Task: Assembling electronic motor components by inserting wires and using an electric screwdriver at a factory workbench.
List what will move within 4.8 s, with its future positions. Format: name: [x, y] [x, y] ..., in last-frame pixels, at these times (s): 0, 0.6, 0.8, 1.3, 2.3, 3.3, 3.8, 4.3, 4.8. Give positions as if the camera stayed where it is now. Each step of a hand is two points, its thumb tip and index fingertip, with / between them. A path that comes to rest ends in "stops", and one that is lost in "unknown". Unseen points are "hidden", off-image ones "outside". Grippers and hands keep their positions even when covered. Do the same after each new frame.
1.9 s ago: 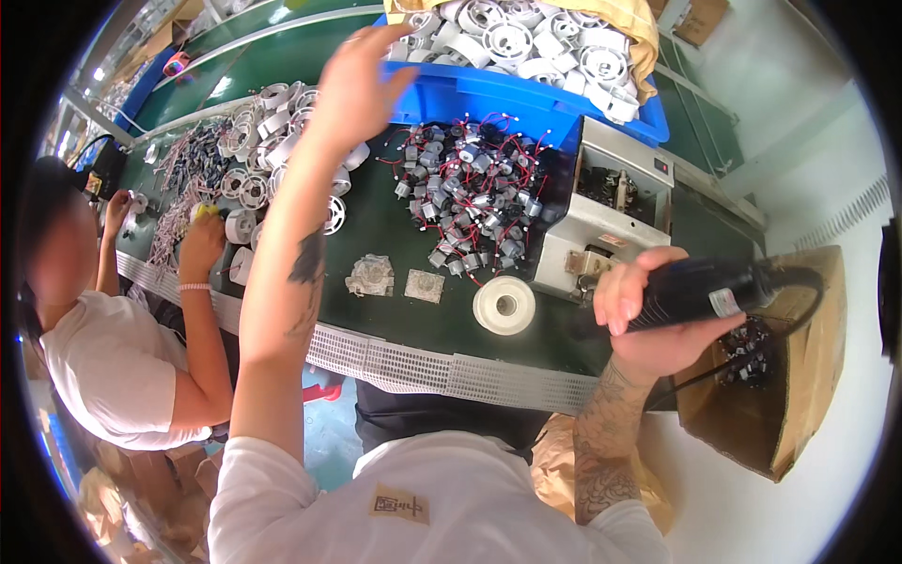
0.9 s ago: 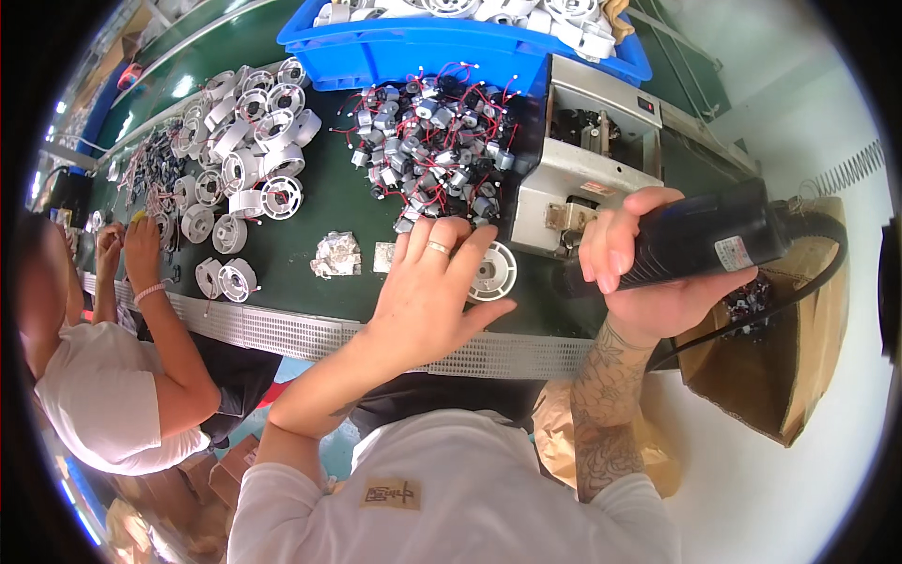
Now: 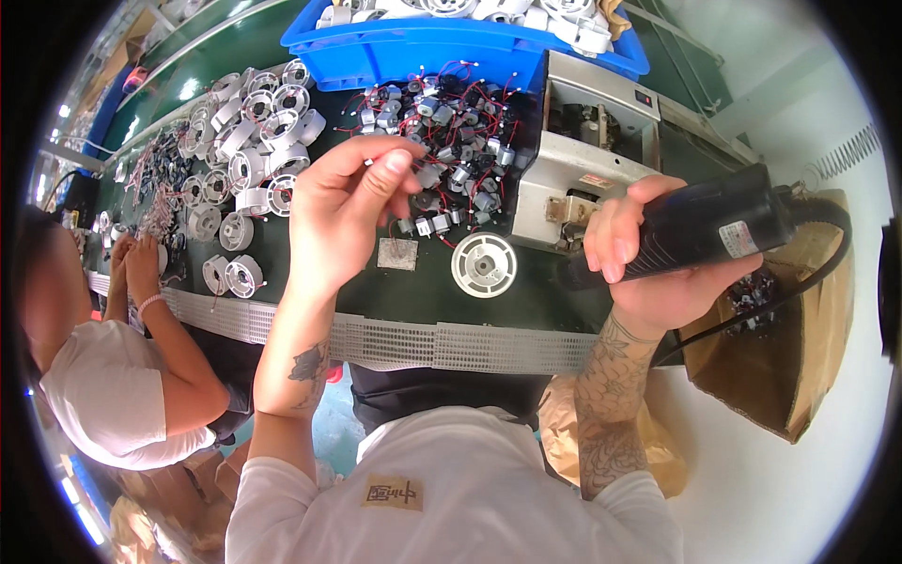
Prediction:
black electric screwdriver: [682, 230] [713, 232] [728, 238] [718, 233] [660, 238] [695, 230] [657, 206] [675, 210] [679, 213]
white round plastic housing: [483, 265] [483, 265] [483, 265] [483, 265] [485, 264] [230, 119] hidden hidden hidden
small motor with red wires: [426, 175] [489, 262] [497, 259] [483, 266] [488, 268] [233, 119] hidden hidden hidden
left hand: [405, 164]/[415, 159] [471, 264]/[476, 257] [463, 270]/[475, 264] [447, 254]/[468, 239] [489, 260]/[475, 220] [267, 114]/[222, 93] [457, 12]/outside [489, 296]/[505, 231] [481, 199]/[440, 179]
right hand: [767, 270]/[640, 184] [799, 287]/[677, 175] [802, 318]/[696, 171] [789, 320]/[688, 161] [791, 322]/[595, 142] [801, 283]/[685, 160] [749, 233]/[615, 158] [769, 256]/[634, 161] [767, 254]/[634, 160]

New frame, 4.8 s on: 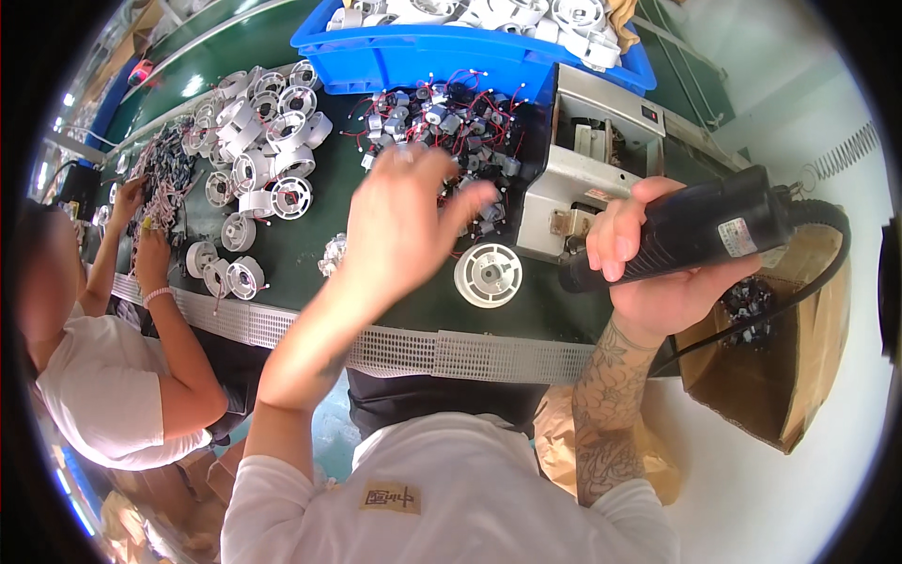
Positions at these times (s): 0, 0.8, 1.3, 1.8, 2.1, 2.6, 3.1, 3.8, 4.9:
black electric screwdriver: [682, 230] [683, 221] [686, 220] [734, 249] [722, 235] [712, 283] [648, 284] [714, 291] [665, 226]
left hand: [487, 208]/[448, 188] [492, 264]/[490, 256] [489, 261]/[488, 254] [497, 270]/[500, 258] [489, 276]/[488, 265] [495, 264]/[495, 243] [501, 269]/[499, 244] [490, 304]/[495, 243] [547, 13]/outside
right hand: [765, 271]/[642, 178] [765, 261]/[639, 170] [766, 259]/[645, 170] [807, 322]/[715, 181] [792, 322]/[694, 167] [810, 344]/[670, 192] [781, 349]/[579, 207] [822, 345]/[745, 204] [744, 253]/[616, 183]

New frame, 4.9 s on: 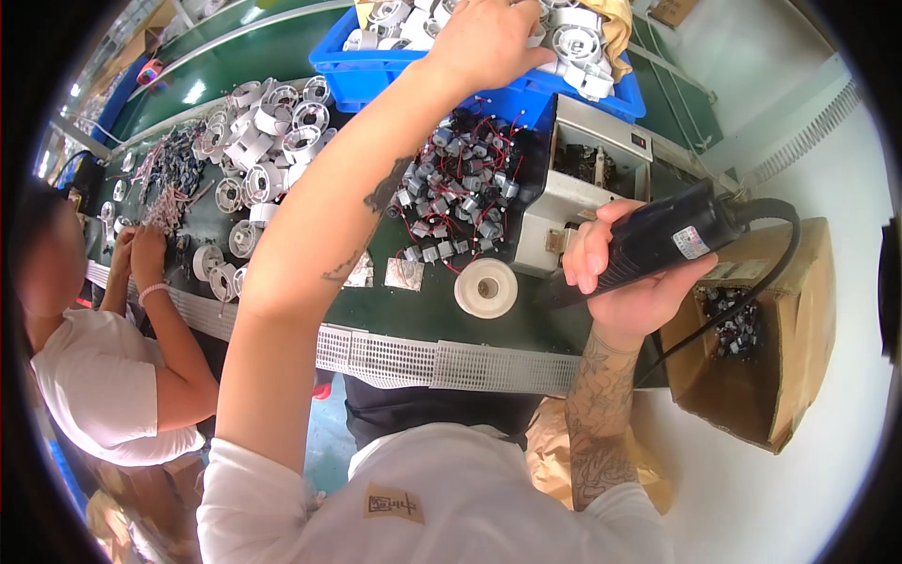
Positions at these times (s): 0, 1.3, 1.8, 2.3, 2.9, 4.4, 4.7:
black electric screwdriver: [648, 243] [658, 242] [652, 241] [658, 237] [660, 240] [666, 276] [640, 268]
left hand: [546, 45]/[531, 18] [456, 198]/[439, 198] [471, 203]/[465, 193] [502, 262]/[503, 255] [495, 259]/[498, 247] [495, 284]/[493, 265] [496, 284]/[495, 267]
right hand: [722, 264]/[605, 205] [731, 269]/[610, 204] [725, 265]/[600, 207] [733, 270]/[614, 203] [736, 270]/[623, 201] [770, 340]/[629, 186] [759, 328]/[592, 184]

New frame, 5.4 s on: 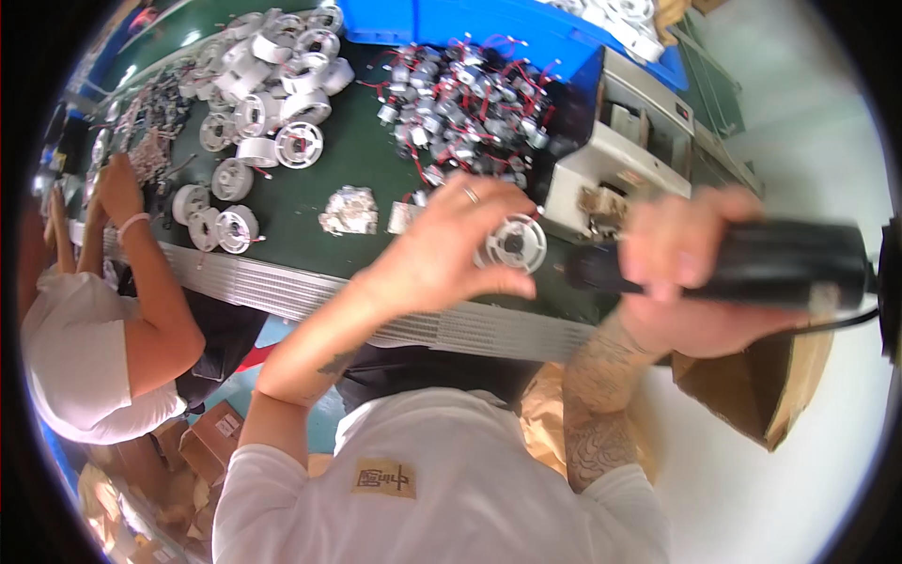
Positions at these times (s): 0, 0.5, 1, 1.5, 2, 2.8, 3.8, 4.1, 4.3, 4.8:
black electric screwdriver: [726, 264] [704, 241] [687, 219] [705, 224] [707, 225] [708, 217] [745, 254] [750, 257] [747, 251] [750, 272]
white round plastic housing: [513, 245] [255, 43] hidden hidden hidden hidden hidden hidden hidden hidden
white round plastic housing: hidden hidden hidden [530, 57] [525, 246] [524, 246] [524, 246] [524, 246] [523, 245] [516, 244]
left hand: [525, 275]/[532, 214] [239, 27]/[213, 27] outside [530, 100]/[516, 53] [532, 292]/[523, 249] [484, 141]/[488, 129] [551, 225]/[542, 211] [533, 232]/[542, 221] [526, 236]/[543, 212] [519, 238]/[522, 215]
right hand: [817, 334]/[739, 193] [777, 281]/[686, 184] [753, 252]/[654, 170] [768, 263]/[677, 176] [767, 265]/[673, 179] [765, 258]/[663, 169] [799, 324]/[731, 205] [793, 351]/[747, 194] [792, 335]/[741, 188] [816, 349]/[748, 194]

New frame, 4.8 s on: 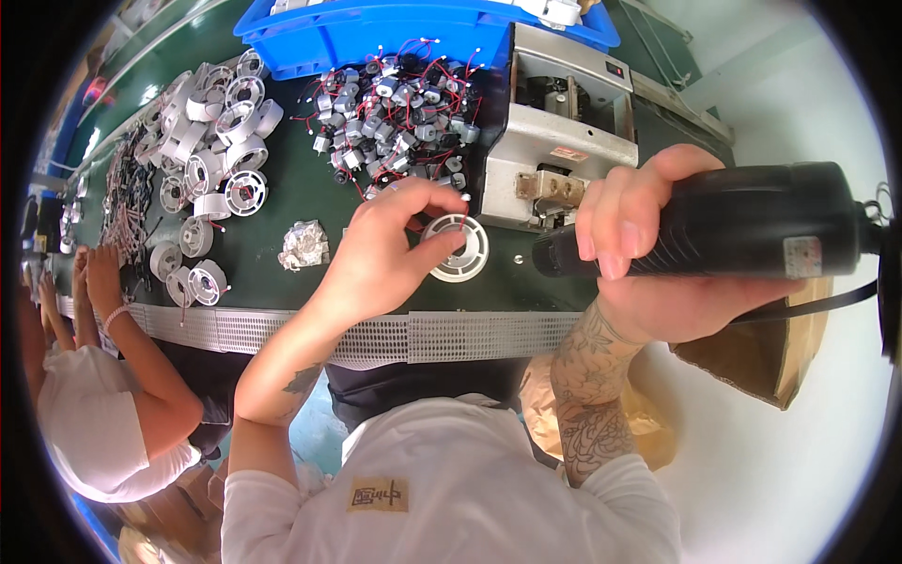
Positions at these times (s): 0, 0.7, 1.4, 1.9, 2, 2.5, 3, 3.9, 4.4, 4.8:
black electric screwdriver: [702, 228] [621, 213] [709, 212] [648, 196] [646, 195] [636, 188] [646, 179] [648, 180] [656, 180] [658, 178]
white round plastic housing: [455, 247] [456, 247] [434, 229] [160, 126] hidden hidden hidden hidden hidden hidden
small motor with red wires: [455, 250] [458, 251] [436, 228] hidden hidden hidden hidden hidden hidden hidden
small motor with red wires: hidden hidden hidden hidden hidden hidden hidden hidden [461, 248] [431, 247]
left hand: [458, 240]/[456, 216] [461, 237]/[462, 215] [438, 251]/[418, 181] [165, 101]/[144, 111] [211, 47]/[181, 46] outside [456, 234]/[454, 210] [398, 59]/[380, 58] [464, 230]/[452, 224] [440, 241]/[435, 231]
right hand: [806, 301]/[673, 135] [779, 290]/[516, 167] [810, 278]/[712, 125] [745, 235]/[607, 144] [740, 233]/[602, 149] [726, 221]/[580, 146] [728, 218]/[577, 139] [726, 216]/[583, 138] [737, 219]/[597, 136] [737, 218]/[602, 128]

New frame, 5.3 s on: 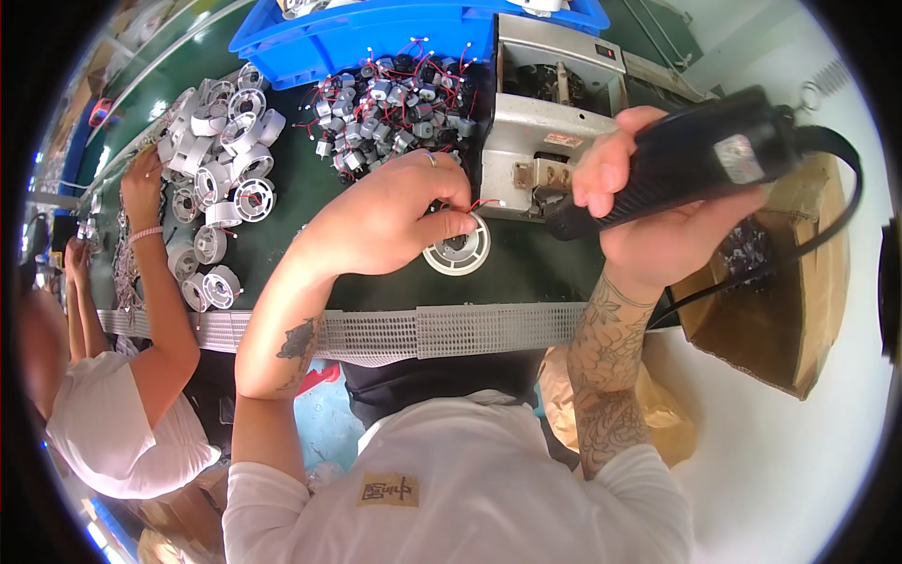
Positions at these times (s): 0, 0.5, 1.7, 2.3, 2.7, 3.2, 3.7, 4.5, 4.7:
black electric screwdriver: [676, 159] [705, 169] [572, 230] [664, 199] [642, 188] [620, 173] [654, 187] [645, 193] [643, 192]
white round plastic housing: [457, 243] [456, 241] [463, 242] [381, 186] hidden hidden hidden hidden hidden
white round plastic housing: hidden hidden hidden hidden hidden outside [475, 229] [460, 240] [462, 242]
small motor with red wires: [455, 240] [456, 242] [466, 245] [388, 187] hidden hidden hidden hidden hidden
left hand: [465, 228]/[458, 215] [457, 224]/[447, 206] [474, 236]/[475, 217] [396, 216]/[364, 144] [158, 125]/[150, 143] outside [473, 202]/[464, 181] [470, 240]/[441, 199] [491, 269]/[458, 204]
right hand: [768, 208]/[624, 110] [794, 267]/[669, 93] [739, 288]/[460, 170] [784, 236]/[655, 137] [739, 209]/[589, 147] [711, 187]/[567, 144] [743, 213]/[599, 145] [748, 222]/[605, 144] [750, 218]/[609, 139]

